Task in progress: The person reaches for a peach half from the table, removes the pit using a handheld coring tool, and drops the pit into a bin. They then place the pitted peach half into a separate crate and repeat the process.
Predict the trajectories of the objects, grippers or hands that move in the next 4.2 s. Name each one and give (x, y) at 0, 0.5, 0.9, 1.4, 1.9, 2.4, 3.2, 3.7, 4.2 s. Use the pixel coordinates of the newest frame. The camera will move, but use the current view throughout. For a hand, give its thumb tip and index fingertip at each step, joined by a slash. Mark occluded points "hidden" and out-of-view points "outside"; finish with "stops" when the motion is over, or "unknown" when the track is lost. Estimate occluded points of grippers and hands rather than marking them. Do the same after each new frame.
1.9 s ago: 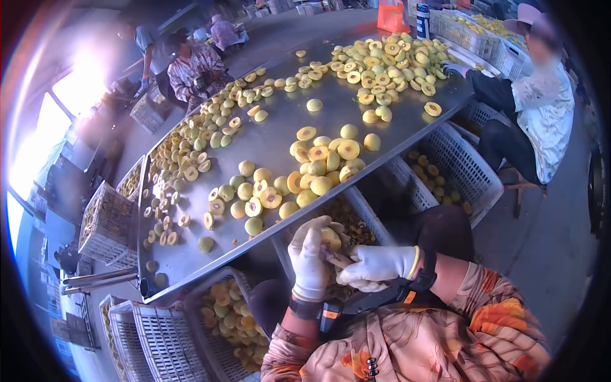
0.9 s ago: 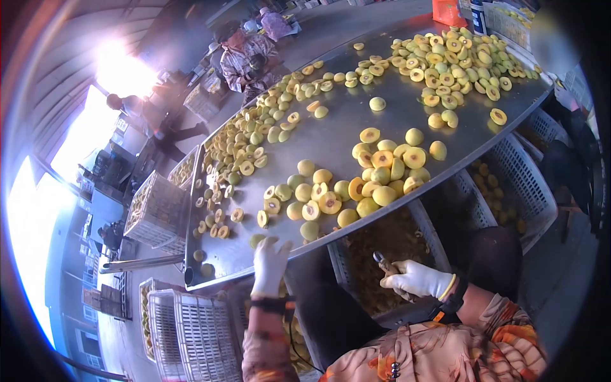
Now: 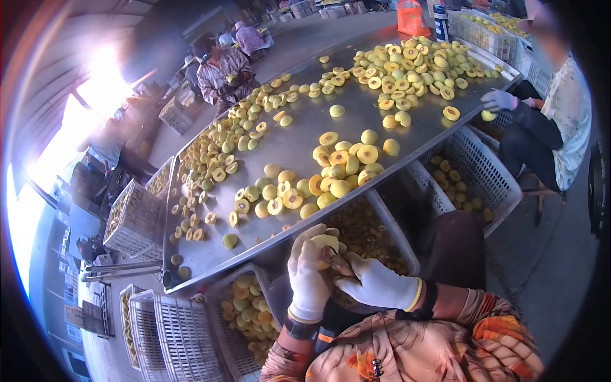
coring tool: (339, 264) (341, 275) (343, 272) (344, 271) (349, 259) (353, 260) (341, 257) (351, 278) (349, 281)
yellow-green peach half: (324, 246) (329, 257) (329, 254) (338, 248) hidden hidden hidden hidden hidden
yellow peach half: (275, 206) (275, 206) (275, 206) (275, 206) (275, 206) (273, 203) (327, 240) (342, 256) (330, 246)
left hand: (307, 241)/(321, 228) (309, 252)/(320, 239) (311, 247)/(321, 238) (321, 236)/(339, 231) (263, 260)/(257, 258) (283, 207)/(276, 203) (310, 230)/(321, 224) (326, 247)/(332, 236) (311, 229)/(340, 228)
right hand: (337, 282)/(341, 270) (339, 298)/(335, 282) (346, 290)/(352, 277) (345, 291)/(347, 295) (354, 276)/(360, 279) (354, 267)/(361, 262) (340, 278)/(342, 265) (347, 297)/(349, 292) (367, 303)/(369, 306)

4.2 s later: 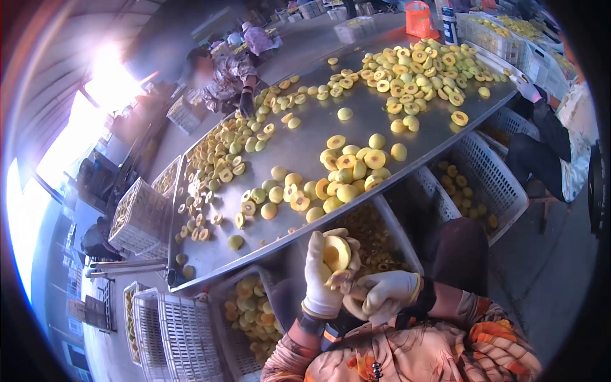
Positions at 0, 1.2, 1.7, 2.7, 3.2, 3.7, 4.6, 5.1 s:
coring tool: (351, 289) (366, 248) (353, 263) (344, 280) (344, 274) (341, 271) (338, 258) (340, 268)
yellow peach half: (300, 201) (304, 216) (344, 270) (332, 265) (334, 254) (330, 246) hidden hidden
green peach half: (236, 242) (236, 242) (236, 242) (236, 242) (236, 242) (236, 242) (240, 234) (321, 258)
left hand: (316, 236)/(344, 236) (300, 206)/(309, 202) (342, 264)/(345, 245) (315, 261)/(322, 248) (319, 244)/(326, 236) (306, 228)/(338, 228) (237, 232)/(239, 226) (300, 265)/(317, 234)
right hand: (368, 311)/(370, 315) (371, 256)/(373, 249) (351, 265)/(352, 254) (343, 301)/(346, 286) (345, 289)/(342, 280) (348, 297)/(349, 299) (341, 270)/(346, 263) (339, 288)/(343, 277)

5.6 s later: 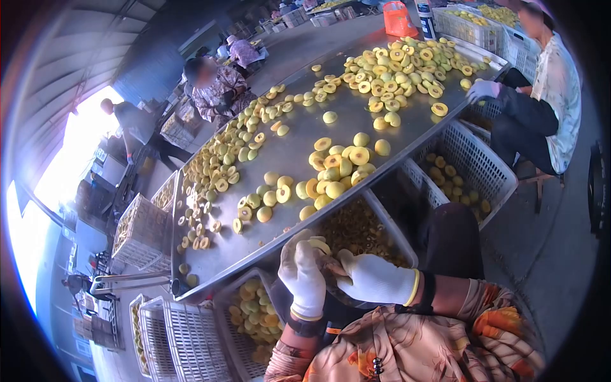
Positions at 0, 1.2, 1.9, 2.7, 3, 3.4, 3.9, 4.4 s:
coring tool: (331, 265) (330, 264) (336, 252) (333, 238) (340, 253) (339, 258) (341, 259) (346, 261)
yellow peach half: (264, 214) (264, 214) (264, 214) (311, 227) (329, 234) (329, 239) (329, 238) hidden
left hand: (302, 242)/(307, 233) (303, 233)/(328, 229) (262, 221)/(251, 214) (298, 237)/(306, 209) (312, 226)/(323, 225) (312, 227)/(323, 226) (317, 225)/(326, 223) (262, 260)/(254, 257)
right hand: (337, 282)/(342, 269) (335, 284)/(348, 287) (337, 263)/(346, 258) (331, 257)/(338, 248) (339, 271)/(343, 256) (336, 276)/(338, 268) (342, 276)/(350, 278) (351, 273)/(355, 270)

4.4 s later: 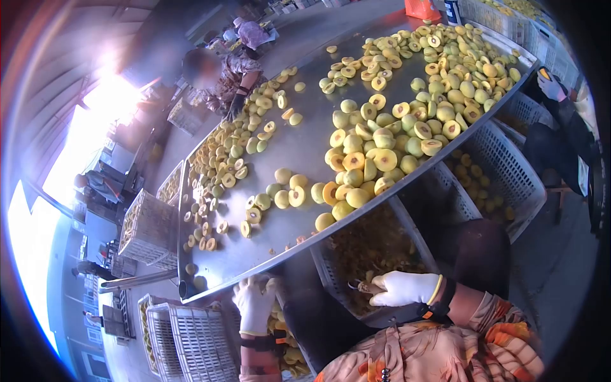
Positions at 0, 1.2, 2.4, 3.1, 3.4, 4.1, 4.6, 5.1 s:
coring tool: (367, 287) (357, 288) (370, 289) (371, 272) (351, 262) (358, 313) (365, 295) (379, 280)
yellow peach half: (325, 222) (339, 278) (280, 283) hidden hidden hidden hidden hidden
yellow peach half: (297, 196) (297, 196) (297, 196) (297, 199) (314, 235) (351, 303) (271, 299) hidden
left hand: (272, 279)/(263, 274) (322, 283)/(339, 258) (277, 268)/(282, 273) (307, 204)/(297, 193) (307, 228)/(310, 218) (331, 290)/(351, 277) (271, 291)/(273, 287) (291, 201)/(278, 191)
right hand: (372, 303)/(376, 296) (357, 311)/(369, 299) (378, 306)/(380, 304) (372, 280)/(381, 274) (349, 286)/(354, 279) (357, 331)/(355, 327) (376, 308)/(379, 303) (375, 290)/(381, 278)

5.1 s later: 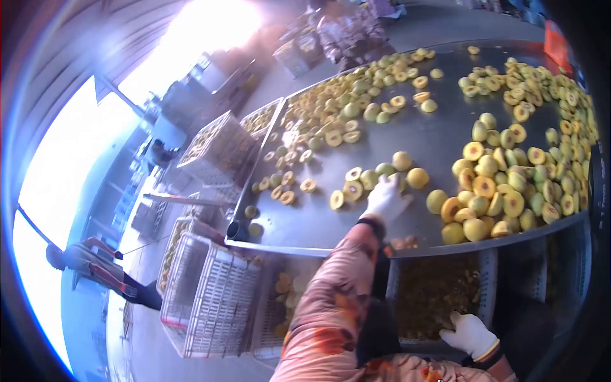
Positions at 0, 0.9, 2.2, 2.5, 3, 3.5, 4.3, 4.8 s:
coring tool: (449, 325) (441, 322) outside outside outside outside hidden hidden
yellow-green peach half: (396, 182) (376, 236) (378, 379) (412, 372) (445, 358) (439, 330) hidden hidden
left hand: (407, 197)/(397, 179) (351, 238)/(363, 221) outside outside/(406, 373) (429, 370)/(461, 354) (422, 326)/(448, 322) unknown
right hand: (441, 334)/(450, 322) (437, 334)/(440, 332) outside outside outside outside unknown

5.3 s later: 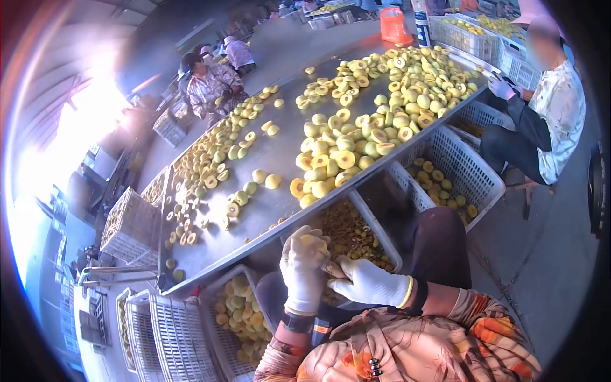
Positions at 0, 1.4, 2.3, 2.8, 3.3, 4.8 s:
coring tool: (333, 269) (316, 277) (319, 257) (333, 258) (330, 244) (335, 258)
yellow-green peach half: (313, 245) (302, 256) (318, 244) hidden hidden hidden
yellow peach half: (273, 180) (273, 180) (273, 180) (273, 180) (274, 176) (330, 235)
left hand: (294, 240)/(308, 230) (285, 247)/(294, 238) (291, 226)/(319, 226) (239, 259)/(230, 252) (280, 178)/(274, 174) (314, 222)/(328, 218)
right hand: (331, 284)/(341, 275) (313, 289)/(318, 281) (329, 277)/(333, 283) (337, 266)/(343, 262) (332, 250)/(339, 247) (336, 277)/(341, 281)

